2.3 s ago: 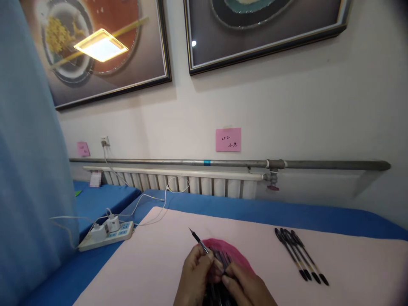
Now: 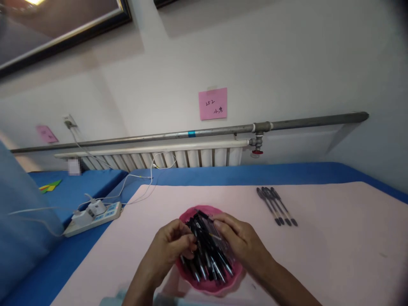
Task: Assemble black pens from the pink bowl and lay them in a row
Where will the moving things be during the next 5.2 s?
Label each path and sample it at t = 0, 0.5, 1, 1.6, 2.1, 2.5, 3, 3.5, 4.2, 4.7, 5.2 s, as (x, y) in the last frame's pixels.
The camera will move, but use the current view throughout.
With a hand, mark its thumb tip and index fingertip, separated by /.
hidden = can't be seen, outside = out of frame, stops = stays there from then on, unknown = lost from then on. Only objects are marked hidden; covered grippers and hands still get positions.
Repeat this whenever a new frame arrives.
black pen with clear barrel: (215, 224) (209, 227) (207, 228) (205, 233) (202, 237) (203, 236) (203, 233) (202, 235) (204, 237) (225, 213) (224, 214)
small pen tip cone: (193, 237) (188, 223) (187, 224) (186, 225) (186, 226) (187, 219) (184, 218) (182, 218) (186, 221) (213, 193) (212, 193)
left hand: (194, 236)/(192, 239) (188, 224)/(187, 222) (188, 225)/(187, 222) (188, 225)/(187, 223) (187, 225)/(187, 225) (190, 216)/(188, 221) (185, 214)/(183, 219) (183, 213)/(181, 218) (186, 214)/(185, 222) (176, 224)/(177, 224) (176, 229)/(180, 229)
right hand: (217, 221)/(209, 226) (214, 228)/(204, 225) (214, 229)/(205, 226) (211, 235)/(203, 235) (206, 236)/(199, 241) (206, 239)/(203, 237) (207, 238)/(203, 239) (206, 240)/(202, 238) (207, 241)/(202, 242) (223, 219)/(223, 224) (222, 219)/(223, 224)

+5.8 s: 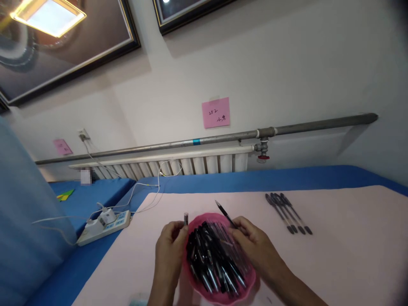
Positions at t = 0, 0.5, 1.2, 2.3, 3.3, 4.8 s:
black pen with clear barrel: (231, 221) (220, 239) (215, 236) (311, 211) (302, 217) (302, 217)
clear and black pen cap: (186, 221) (183, 223) (193, 231) (298, 200) (289, 201) (289, 201)
left hand: (189, 226)/(189, 228) (186, 221)/(183, 223) (192, 233)/(193, 229) (205, 235)/(201, 229) (182, 237)/(187, 237) (196, 234)/(205, 227)
right hand: (229, 228)/(230, 233) (219, 242)/(217, 247) (225, 239)/(218, 240) (320, 216)/(315, 218) (259, 244)/(255, 244) (246, 245)/(242, 252)

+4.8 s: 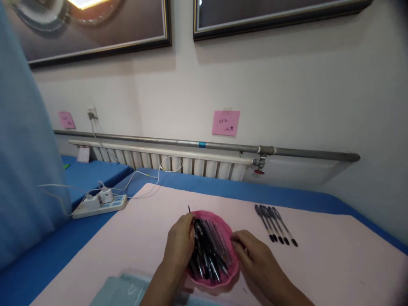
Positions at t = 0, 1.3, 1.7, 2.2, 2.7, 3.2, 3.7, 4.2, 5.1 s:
thin ink refill: (191, 218) (186, 211) (175, 210) (174, 209) (175, 210) (189, 208) (198, 219) (163, 209) (161, 207)
clear pen barrel: hidden hidden (200, 234) (198, 231) (199, 233) (200, 226) (199, 220) (165, 211) (163, 208)
left hand: (192, 224)/(200, 219) (192, 212)/(189, 218) (179, 208)/(177, 210) (179, 207)/(176, 209) (179, 207)/(177, 210) (190, 210)/(191, 212) (202, 220)/(202, 223) (164, 206)/(166, 203) (164, 205)/(165, 202)
right hand: (235, 240)/(230, 246) (215, 241)/(209, 239) (213, 242)/(209, 248) (210, 243)/(203, 245) (211, 244)/(202, 245) (209, 239)/(202, 241) (206, 235)/(200, 231) (205, 252)/(197, 256) (193, 237)/(186, 240)

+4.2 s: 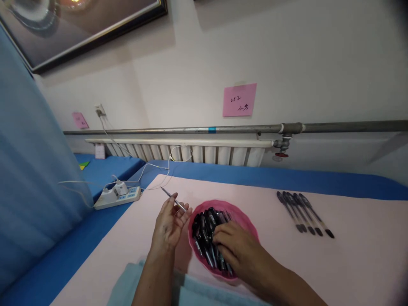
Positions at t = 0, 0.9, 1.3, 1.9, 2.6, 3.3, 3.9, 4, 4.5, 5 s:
thin ink refill: (175, 201) (172, 198) (170, 198) (206, 208) (206, 208) (198, 203) (197, 198) (201, 202) (202, 203) (205, 205)
clear pen barrel: (177, 202) (174, 200) (171, 199) (208, 210) (208, 210) (202, 205) (200, 201) (203, 204) (204, 205) (206, 207)
small black pen end plug: hidden hidden hidden (235, 221) (225, 217) (224, 221) (223, 220) (223, 221) (222, 222) (221, 224)
left hand: (175, 198)/(177, 194) (174, 196)/(176, 194) (171, 194)/(173, 193) (208, 206)/(207, 207) (209, 206)/(209, 207) (207, 204)/(206, 207) (209, 203)/(208, 206) (209, 203)/(209, 207) (209, 203)/(209, 207) (210, 205)/(211, 210)
right hand: (221, 244)/(214, 248) (207, 228)/(200, 231) (196, 224)/(192, 230) (234, 223)/(230, 225) (226, 220)/(221, 213) (229, 224)/(222, 219) (225, 222)/(222, 224) (225, 224)/(220, 224) (225, 225)/(220, 228) (223, 227)/(220, 226)

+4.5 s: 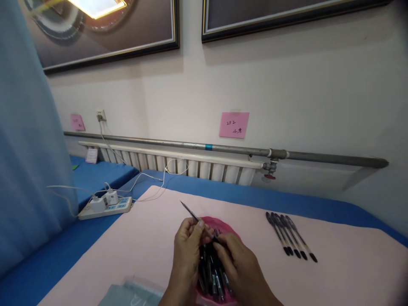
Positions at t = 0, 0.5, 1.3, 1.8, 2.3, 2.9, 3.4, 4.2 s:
thin ink refill: (197, 219) (199, 221) (201, 223) (218, 220) (230, 215) (203, 229) (194, 232) (202, 234)
clear pen barrel: (198, 221) (200, 223) (202, 225) (219, 222) (230, 217) (204, 231) (197, 236) (205, 238)
black pen grip sleeve: hidden hidden hidden hidden hidden (179, 212) (176, 212) (193, 218)
left hand: (204, 220)/(203, 223) (205, 221)/(205, 226) (209, 224)/(208, 230) (197, 220)/(198, 219) (188, 242)/(190, 237) (184, 216)/(181, 212) (179, 212)/(177, 210) (199, 219)/(195, 218)
right hand: (218, 244)/(213, 246) (216, 245)/(213, 244) (213, 247)/(214, 251) (222, 235)/(217, 240) (232, 229)/(226, 224) (215, 246)/(207, 242) (213, 251)/(203, 250) (211, 252)/(204, 255)

